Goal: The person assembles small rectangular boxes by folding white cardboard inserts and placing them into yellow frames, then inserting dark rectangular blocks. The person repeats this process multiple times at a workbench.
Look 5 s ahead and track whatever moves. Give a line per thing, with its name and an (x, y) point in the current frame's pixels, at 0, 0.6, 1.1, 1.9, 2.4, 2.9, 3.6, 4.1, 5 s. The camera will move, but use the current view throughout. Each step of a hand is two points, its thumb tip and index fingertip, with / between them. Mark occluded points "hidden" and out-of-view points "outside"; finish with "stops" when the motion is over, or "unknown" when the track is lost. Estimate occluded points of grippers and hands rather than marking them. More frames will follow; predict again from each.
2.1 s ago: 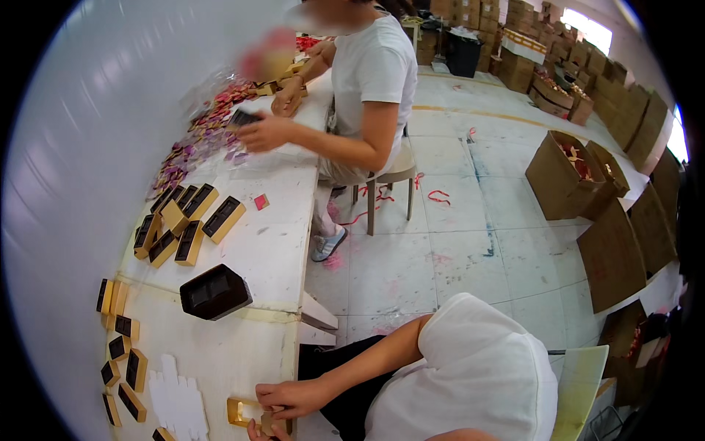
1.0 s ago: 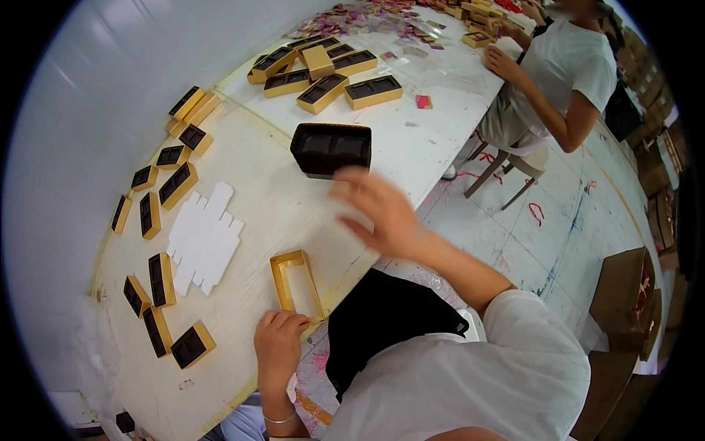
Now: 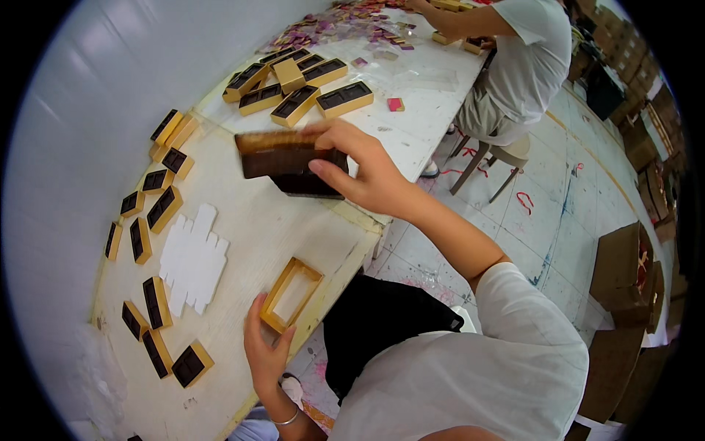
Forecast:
gold cardboard box: (291, 295) (323, 285) (322, 297) (327, 295) (322, 241) hidden hidden hidden hidden
dark plastic tray insert: (289, 154) (325, 278) (322, 293) (327, 292) (319, 236) hidden hidden hidden hidden
white and gold folding box blank: (193, 259) (193, 259) (193, 259) (193, 259) (193, 259) (192, 258) (240, 269) (248, 269) (248, 269)
stack of white box blanks: (193, 259) (193, 259) (193, 259) (193, 259) (193, 259) (193, 256) (243, 266) (208, 250) (208, 250)
gold box with dark insert: (192, 364) (192, 364) (192, 364) (192, 364) (192, 364) (193, 351) (155, 330) hidden hidden
left hand: (293, 327)/(261, 296) (326, 306)/(305, 270) (336, 317)/(309, 272) (331, 310)/(299, 275) (262, 336)/(226, 319) (221, 334)/(189, 324) (182, 325)/(137, 317) (123, 323)/(108, 334) (212, 109)/(196, 121)
right hand: (312, 164)/(318, 152) (316, 267)/(321, 237) (359, 288)/(336, 282) (345, 314)/(322, 285) (363, 239)/(332, 223) (235, 259)/(210, 244) (295, 285)/(277, 276) (298, 288)/(279, 280) (301, 307)/(277, 295)

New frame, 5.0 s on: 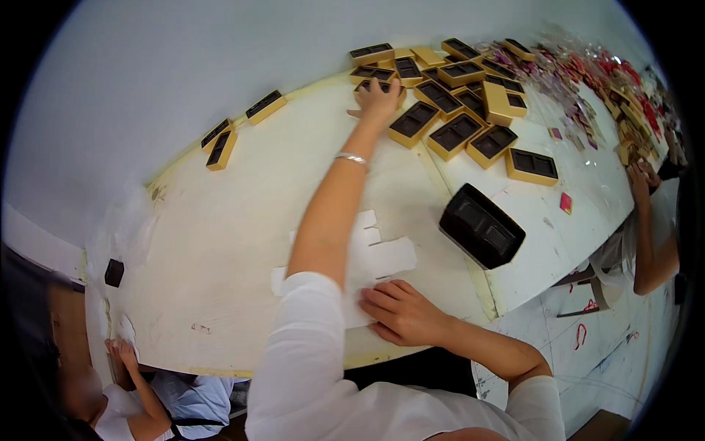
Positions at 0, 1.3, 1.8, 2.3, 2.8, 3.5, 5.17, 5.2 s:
white and gold folding box blank: (358, 265) (377, 305) (378, 305) (368, 307) (350, 333) (349, 320) (392, 304) (391, 303)
left hand: (398, 80)/(372, 79) (367, 365)/(358, 353) (376, 362)/(370, 355) (375, 357)/(352, 338) (324, 330)/(329, 302) (336, 320)/(342, 304) (409, 341)/(403, 330) (409, 341)/(404, 332)
right hand: (376, 327)/(365, 305) (418, 347)/(413, 340) (402, 356)/(400, 343) (369, 357)/(367, 346) (393, 360)/(392, 358) (344, 334)/(342, 328) (422, 336)/(395, 302) (421, 337)/(394, 301)

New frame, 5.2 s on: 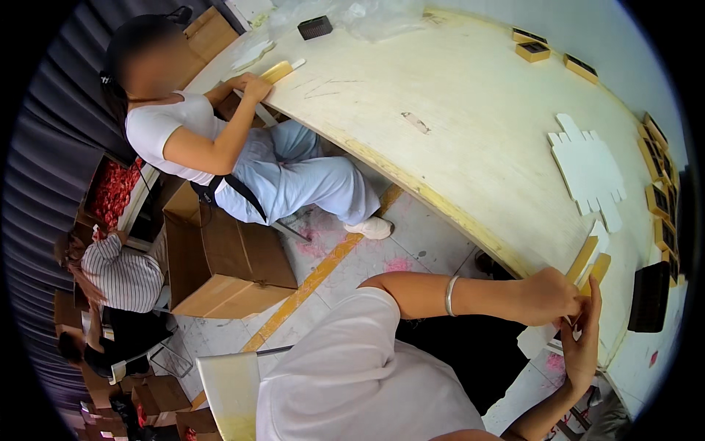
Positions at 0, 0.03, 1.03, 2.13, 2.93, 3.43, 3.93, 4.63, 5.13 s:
white and gold folding box blank: (575, 284) (575, 283) (578, 264) (560, 259) (552, 258) (561, 255) (559, 252) (552, 258) (536, 250)
left hand: (559, 325)/(567, 311) (559, 325)/(566, 313) (557, 293)/(567, 274) (527, 298)/(547, 281) (528, 299)/(529, 291) (542, 293)/(550, 268) (542, 282)/(549, 258) (522, 288)/(520, 281) (503, 266)/(516, 239)
right hand: (560, 332)/(585, 285) (559, 331)/(585, 283) (553, 302)/(578, 284) (546, 316)/(559, 295) (535, 329)/(547, 308) (542, 293)/(562, 284) (543, 301)/(563, 273) (584, 282)/(592, 264) (549, 299)/(558, 283)

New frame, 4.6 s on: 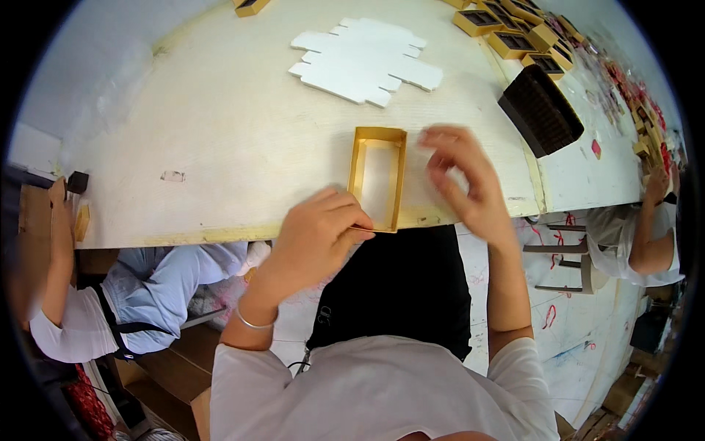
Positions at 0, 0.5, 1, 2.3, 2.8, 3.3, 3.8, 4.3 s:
white and gold folding box blank: (376, 180) (349, 190) (342, 190) (391, 192) (399, 196) (391, 203) (397, 205) (390, 198)
dark plastic tray insert: (544, 108) (544, 108) (544, 108) (458, 191) (406, 189) (398, 197) (401, 198) (394, 192)
left hand: (368, 235)/(359, 231) (329, 234)/(317, 201) (320, 221)/(312, 184) (368, 222)/(370, 155) (378, 224)/(373, 156) (376, 226)/(380, 155) (382, 231)/(384, 153) (375, 215)/(388, 157)
right hand: (431, 174)/(422, 151) (409, 217)/(402, 199) (396, 218)/(387, 189) (501, 147)/(487, 151) (443, 228)/(418, 174) (454, 242)/(417, 188) (454, 211)/(425, 189) (412, 240)/(406, 179)

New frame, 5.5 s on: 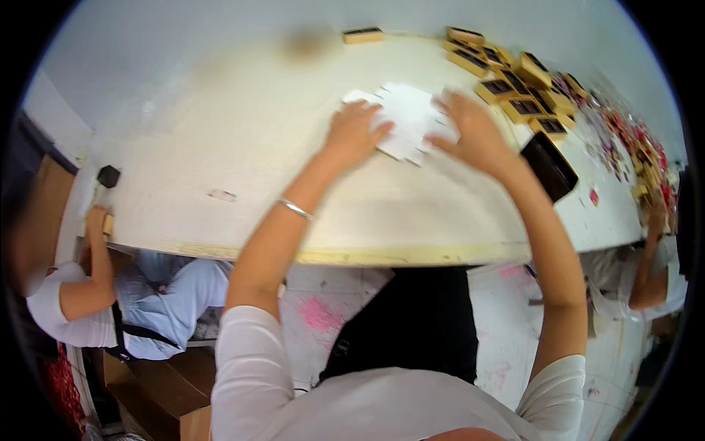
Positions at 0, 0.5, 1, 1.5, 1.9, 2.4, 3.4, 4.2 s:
white and gold folding box blank: (405, 121) (404, 114) (431, 180) (416, 224) (418, 218) (403, 256) (382, 239) (438, 237)
left hand: (389, 128)/(379, 109) (396, 151)/(389, 134) (405, 216)/(418, 209) (405, 259)/(406, 249) (398, 234)/(391, 227) (360, 243)/(367, 230) (384, 223)/(397, 203) (432, 286)/(435, 258)
right hand: (427, 140)/(437, 100) (422, 145)/(420, 138) (472, 221)/(475, 212) (431, 277)/(431, 254) (428, 240)/(429, 236) (460, 287)/(444, 253) (389, 239)/(387, 238) (456, 258)/(462, 253)

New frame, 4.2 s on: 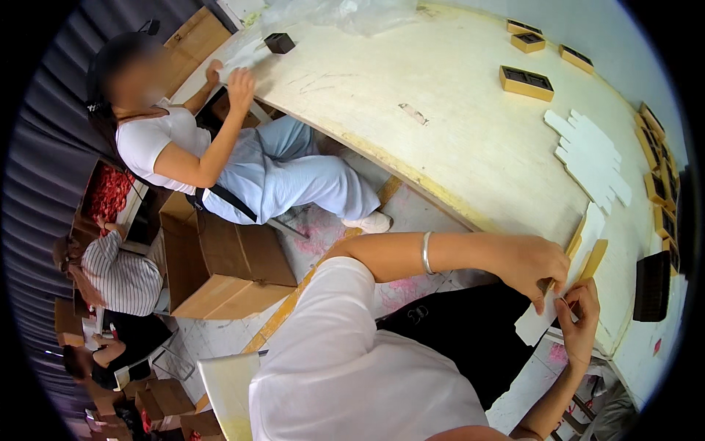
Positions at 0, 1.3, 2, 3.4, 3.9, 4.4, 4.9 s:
white and gold folding box blank: (566, 276) (571, 260) (572, 253) (563, 248) (570, 240) (567, 238) (559, 255)
left hand: (533, 314)/(552, 292) (555, 290)/(566, 277) (545, 248)/(562, 238) (545, 284)/(546, 273) (561, 268)/(569, 244) (551, 281)/(550, 270) (527, 280)/(528, 263)
right hand: (560, 305)/(569, 304) (548, 303)/(562, 286) (571, 293)/(582, 276) (553, 310)/(566, 285) (556, 285)/(583, 258) (557, 283)/(564, 272) (632, 295)/(646, 281)

